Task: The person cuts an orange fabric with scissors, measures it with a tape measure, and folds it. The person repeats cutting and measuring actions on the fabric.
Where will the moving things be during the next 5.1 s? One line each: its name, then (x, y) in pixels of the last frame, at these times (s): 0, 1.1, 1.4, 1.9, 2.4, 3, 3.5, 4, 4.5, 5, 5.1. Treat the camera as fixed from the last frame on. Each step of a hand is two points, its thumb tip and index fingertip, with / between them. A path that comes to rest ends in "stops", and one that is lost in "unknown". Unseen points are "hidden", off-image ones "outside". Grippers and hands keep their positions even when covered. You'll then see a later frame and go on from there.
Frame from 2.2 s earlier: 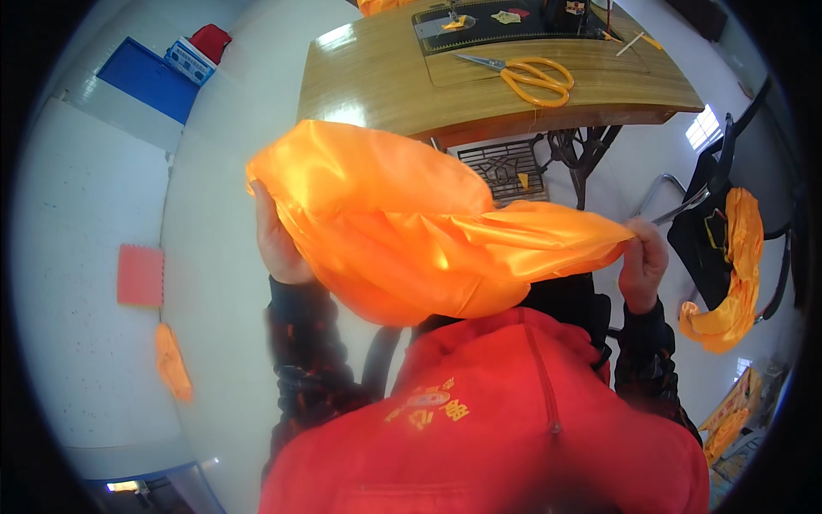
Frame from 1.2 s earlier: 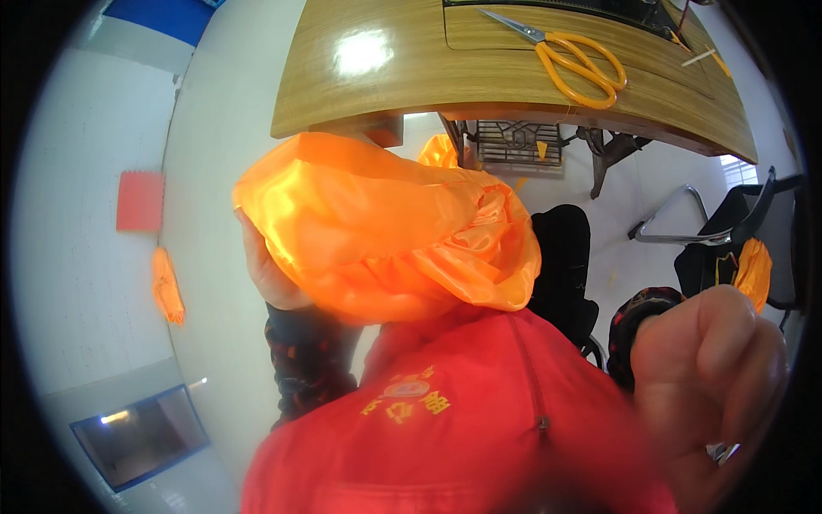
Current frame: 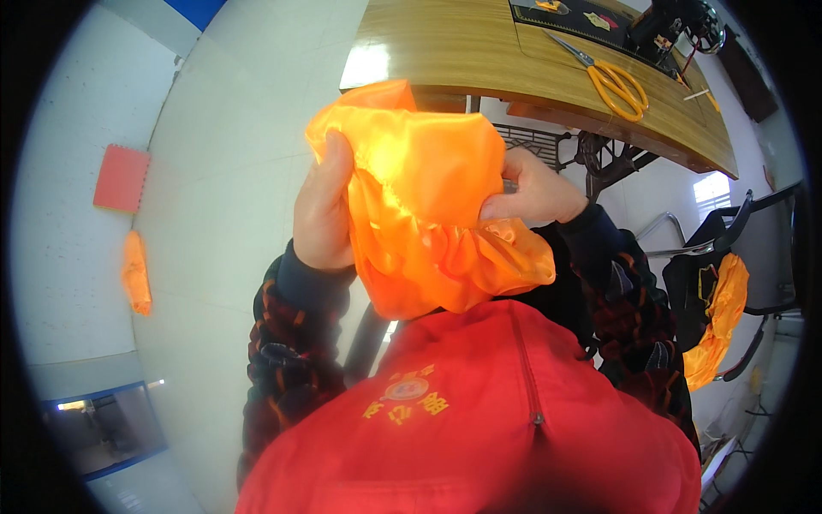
orange satin fabric: (417, 206) (514, 312) (509, 329) (485, 351) (386, 249) (472, 222) (556, 244) (500, 237) (493, 241) (489, 253) (488, 253)
left hand: (317, 134)/(388, 110) (262, 216)/(333, 177) (338, 255)/(340, 223) (540, 312)/(524, 300) (200, 201)/(243, 187) (307, 158)/(353, 150) (569, 238)/(563, 203) (480, 199)/(506, 196) (468, 205)/(496, 204) (468, 203)/(507, 219) (467, 201)/(507, 217)
right hand: (480, 218)/(459, 183) (725, 287)/(701, 269) (707, 315)/(684, 300) (560, 311)/(541, 285) (531, 199)/(520, 186) (684, 149)/(662, 150) (653, 158)/(630, 126) (584, 172)/(579, 155) (531, 240)/(534, 235) (613, 229)/(609, 230) (640, 219)/(634, 220)

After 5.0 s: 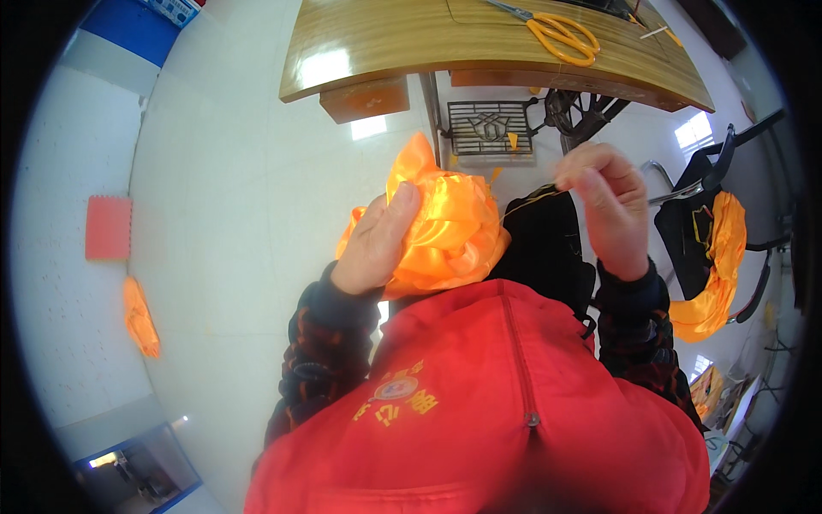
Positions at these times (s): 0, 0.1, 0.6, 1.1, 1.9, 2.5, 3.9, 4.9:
orange satin fabric: (443, 229) (442, 229) (448, 232) (462, 238) (454, 231) (447, 220) stops
orange-handled scissors: (550, 30) (550, 30) (550, 30) (550, 30) (550, 30) (541, 27) (540, 248) (541, 242)
left hand: (408, 182)/(458, 189) (407, 180)/(457, 188) (426, 181)/(471, 190) (449, 191)/(480, 211) (432, 180)/(467, 205) (409, 170)/(443, 184) (421, 181)/(460, 186) (423, 184)/(459, 191)
right hand: (575, 179)/(570, 181) (604, 163)/(599, 165) (573, 167)/(575, 159) (498, 207)/(500, 203) (539, 167)/(545, 166) (578, 40)/(573, 24) (532, 294)/(556, 238) (533, 291)/(557, 233)

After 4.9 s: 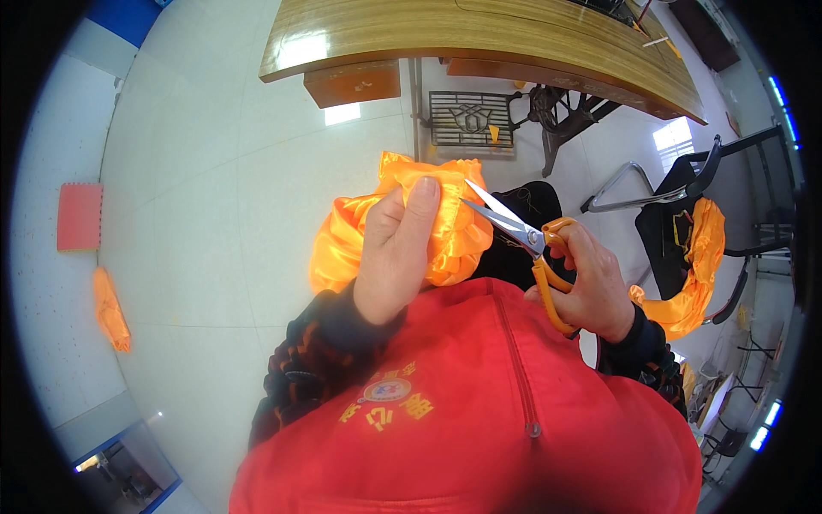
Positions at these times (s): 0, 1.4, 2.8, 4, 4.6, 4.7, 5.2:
orange satin fabric: (447, 229) (447, 232) (447, 232) (408, 223) (430, 242) (435, 239) (409, 236)
orange-handled scissors: (538, 247) (536, 244) (537, 244) (580, 46) stops
left hand: (421, 181)/(459, 191) (422, 180)/(460, 182) (422, 186)/(459, 184) (335, 156)/(395, 139) (322, 177)/(392, 170) (331, 180)/(394, 172) (304, 176)/(354, 161)
right hand: (526, 296)/(554, 237) (522, 280)/(552, 229) (526, 275)/(552, 238) (480, 148)/(474, 108) (507, 175)/(499, 188) (519, 168)/(512, 187) (511, 134)/(516, 117)

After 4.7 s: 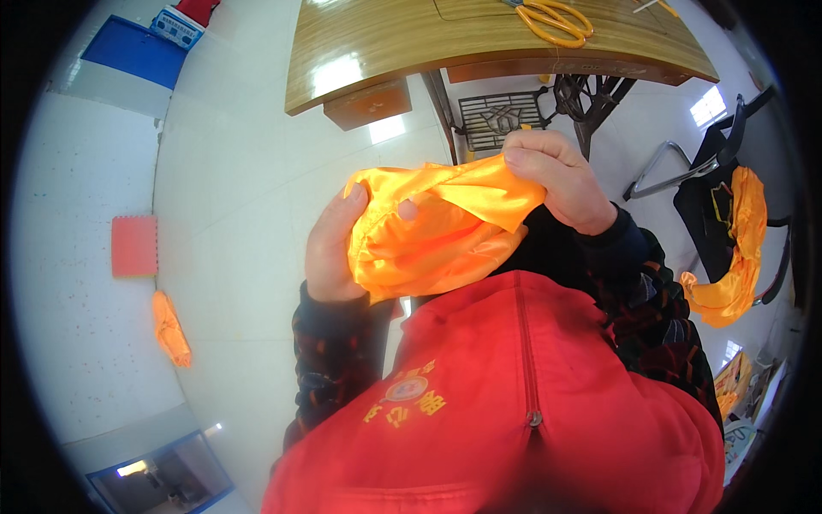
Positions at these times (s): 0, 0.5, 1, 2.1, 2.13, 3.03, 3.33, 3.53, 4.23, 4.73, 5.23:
orange satin fabric: (434, 229) (418, 230) (381, 246) (394, 249) (394, 249) (431, 238) (459, 226) (483, 230) (442, 226) (438, 238) (439, 227)
left hand: (340, 189)/(392, 176) (322, 189)/(360, 172) (279, 216)/(312, 195) (268, 235)/(302, 214) (269, 235)/(303, 214) (342, 251)/(333, 236) (455, 251)/(455, 206) (475, 234)/(479, 208) (443, 231)/(456, 223) (445, 236)/(462, 229) (437, 233)/(443, 234)
right hand: (505, 156)/(505, 175) (504, 127)/(505, 110) (455, 226)/(450, 211) (491, 187)/(492, 180) (488, 192)/(490, 185) (540, 186)/(533, 207) (534, 200)/(523, 219) (538, 195)/(527, 214) (558, 145)/(550, 156) (474, 214)/(470, 211) (542, 134)/(540, 137)

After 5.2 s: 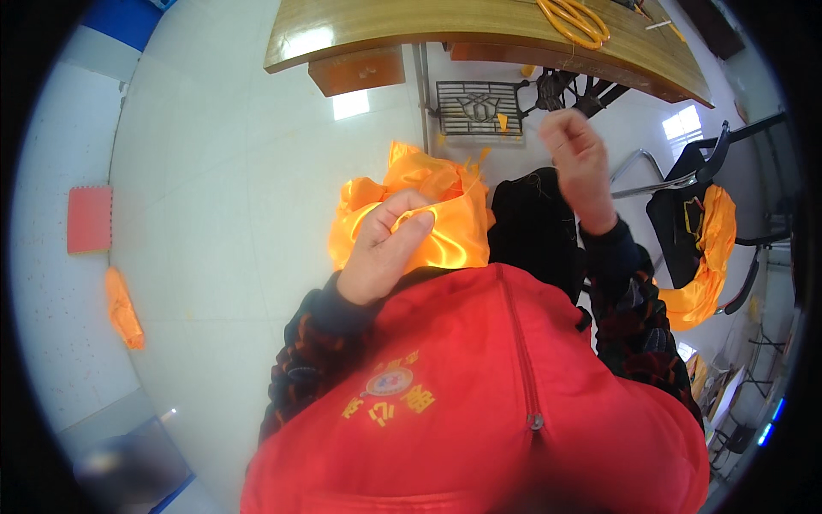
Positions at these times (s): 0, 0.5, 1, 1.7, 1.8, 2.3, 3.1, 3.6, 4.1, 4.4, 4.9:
orange satin fabric: (430, 212) (430, 207) (408, 227) (417, 223) (416, 223) (414, 222) (415, 223) (418, 214) (416, 227) (419, 235) (422, 206)
orange-handled scissors: (568, 17) (552, 5) (553, 26) (527, 236) (521, 237) (520, 243) (520, 237) (564, 24) (573, 18) stops
left hand: (428, 219)/(435, 220) (417, 206)/(435, 205) (421, 212)/(432, 207) (408, 201)/(437, 193) (407, 200)/(436, 193) (404, 200)/(433, 190) (411, 203)/(437, 195) (413, 207)/(435, 207) (364, 179)/(394, 188) (361, 185)/(390, 198) (212, 168)/(242, 173)
right hand: (547, 127)/(544, 129) (583, 19)/(589, 15) (594, 47)/(580, 9) (527, 260)/(521, 201) (521, 267)/(518, 209) (520, 274)/(518, 216) (521, 268)/(517, 213) (574, 43)/(573, 12) (523, 72)/(504, 38) (430, 210)/(419, 196) (583, 177)/(581, 183)

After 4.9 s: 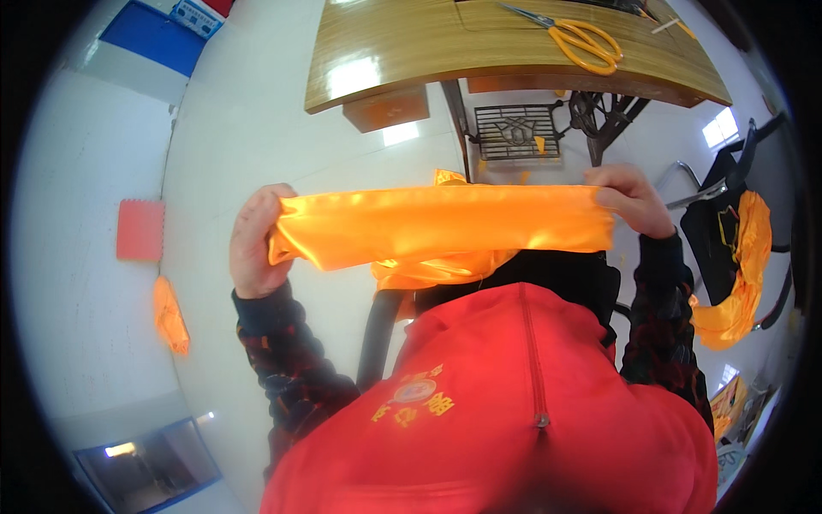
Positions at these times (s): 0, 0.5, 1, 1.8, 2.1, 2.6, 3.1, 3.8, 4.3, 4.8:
orange satin fabric: (437, 229) (445, 226) (467, 223) (479, 219) (480, 219) (480, 219) (452, 215) (460, 229) (450, 233) (437, 236)
left hand: (264, 197)/(289, 201) (281, 205)/(301, 201) (265, 200)/(278, 197) (277, 211)/(287, 205) (281, 214)/(290, 207) (302, 208)/(309, 198) (509, 235)/(505, 185) (465, 223)/(475, 220) (458, 214)/(465, 210) (456, 220)/(461, 212)
right hand: (594, 195)/(594, 201) (628, 193)/(630, 202) (640, 201)/(642, 209) (660, 176)/(655, 184) (646, 163)/(635, 170) (620, 162)/(605, 173) (528, 179)/(526, 201) (544, 177)/(531, 186) (603, 51)/(604, 29) (609, 59)/(608, 38)

